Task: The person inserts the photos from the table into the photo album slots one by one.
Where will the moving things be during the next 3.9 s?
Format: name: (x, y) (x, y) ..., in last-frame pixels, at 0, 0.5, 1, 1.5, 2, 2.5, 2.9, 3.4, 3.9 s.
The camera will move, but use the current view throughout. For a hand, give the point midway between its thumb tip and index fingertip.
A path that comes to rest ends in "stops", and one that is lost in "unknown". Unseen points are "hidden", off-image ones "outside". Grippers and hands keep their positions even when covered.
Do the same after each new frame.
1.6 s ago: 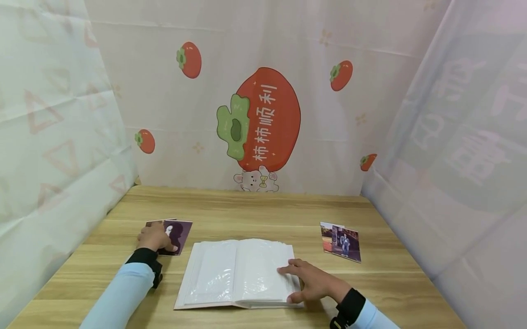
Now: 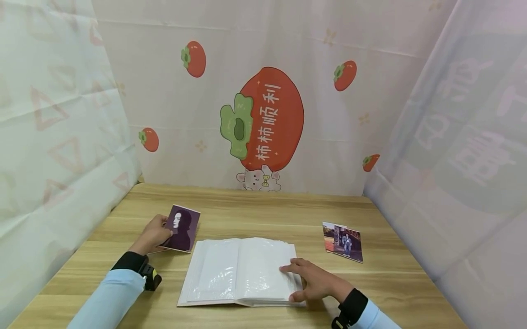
purple portrait photo of a woman: (179, 228) (204, 223) (234, 239) (241, 245) (246, 248) (249, 252) (254, 249) (269, 244) (271, 241)
left hand: (163, 228) (190, 226) (219, 242) (227, 247) (233, 249) (236, 254) (238, 253) (228, 292) (224, 296)

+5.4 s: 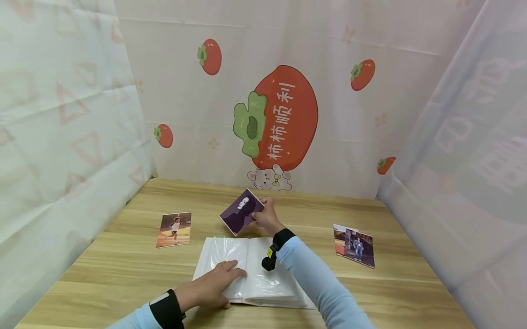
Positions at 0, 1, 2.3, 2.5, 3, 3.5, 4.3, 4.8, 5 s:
purple portrait photo of a woman: (242, 212) (242, 220) (233, 227) (231, 233) (229, 244) (227, 254) (226, 264) stops
right hand: (254, 210) (250, 212) (240, 215) (237, 221) (234, 231) (233, 239) (233, 245) (241, 241) (252, 250)

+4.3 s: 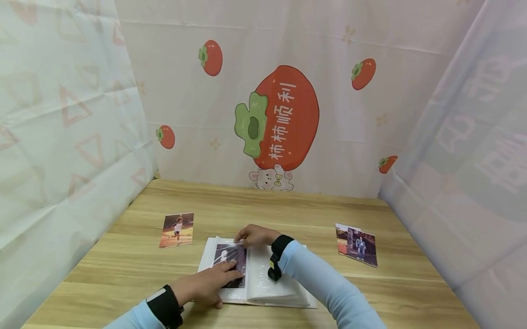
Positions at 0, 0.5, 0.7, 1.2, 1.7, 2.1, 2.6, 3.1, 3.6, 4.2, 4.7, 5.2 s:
photo of a running child: (177, 230) (177, 230) (177, 230) (177, 230) (177, 230) (177, 230) (177, 230) (177, 229) (175, 231) (176, 228) (177, 226) (185, 219)
left hand: (229, 294) (229, 294) (229, 294) (229, 294) (229, 294) (230, 284) (190, 231) (164, 233) (162, 234) (162, 231) (159, 224) (171, 218)
right hand: (235, 245) (243, 241) (254, 250) (278, 271) (280, 279) stops

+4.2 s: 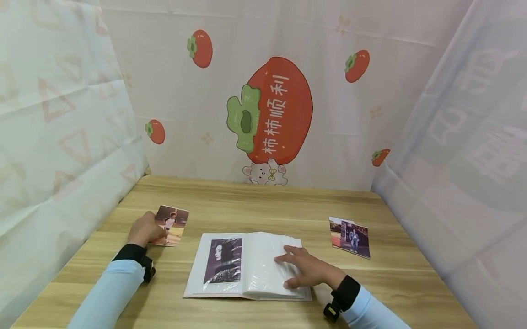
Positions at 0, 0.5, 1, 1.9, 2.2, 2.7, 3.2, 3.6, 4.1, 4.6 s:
photo of a running child: (168, 226) (169, 224) (177, 216) (238, 236) (244, 239) (245, 240) (255, 248) (256, 251) (276, 235) (291, 236)
left hand: (154, 229) (150, 222) (162, 216) (223, 236) (228, 239) (230, 240) (239, 248) (240, 250) (248, 257) (255, 290)

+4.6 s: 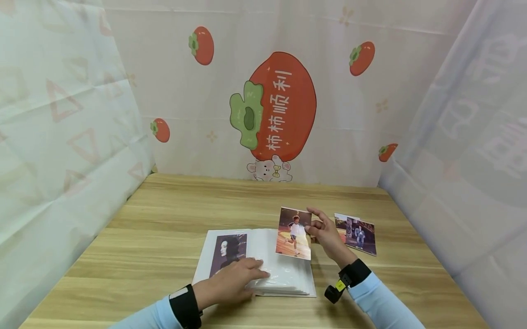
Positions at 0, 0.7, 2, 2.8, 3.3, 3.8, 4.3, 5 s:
photo of a running child: (294, 233) (285, 214) (273, 208) (275, 212) (275, 212) (273, 219) (272, 225) (269, 242)
right hand: (303, 218) (297, 205) (286, 206) (286, 202) (283, 201) (281, 206) (277, 213) (276, 225)

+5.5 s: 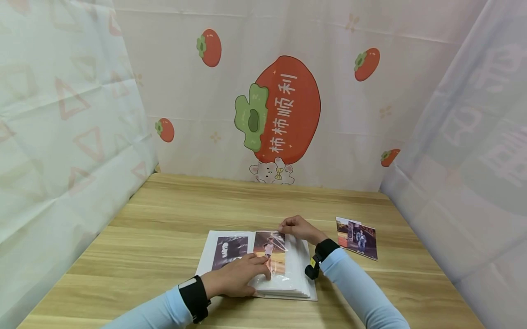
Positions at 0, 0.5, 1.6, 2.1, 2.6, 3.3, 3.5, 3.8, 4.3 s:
photo of a running child: (269, 253) (268, 256) (268, 256) (268, 256) (269, 255) (260, 238) (258, 240) hidden hidden
white album sleeve page: (273, 261) (273, 261) (273, 261) (273, 261) (272, 259) (260, 248) (261, 249) (258, 246) (238, 251)
left hand: (258, 289) (259, 288) (259, 288) (260, 288) (261, 282) (256, 264) (254, 264) (254, 259) (222, 255)
right hand: (276, 232) (274, 234) (290, 267) (291, 275) (291, 274) unknown

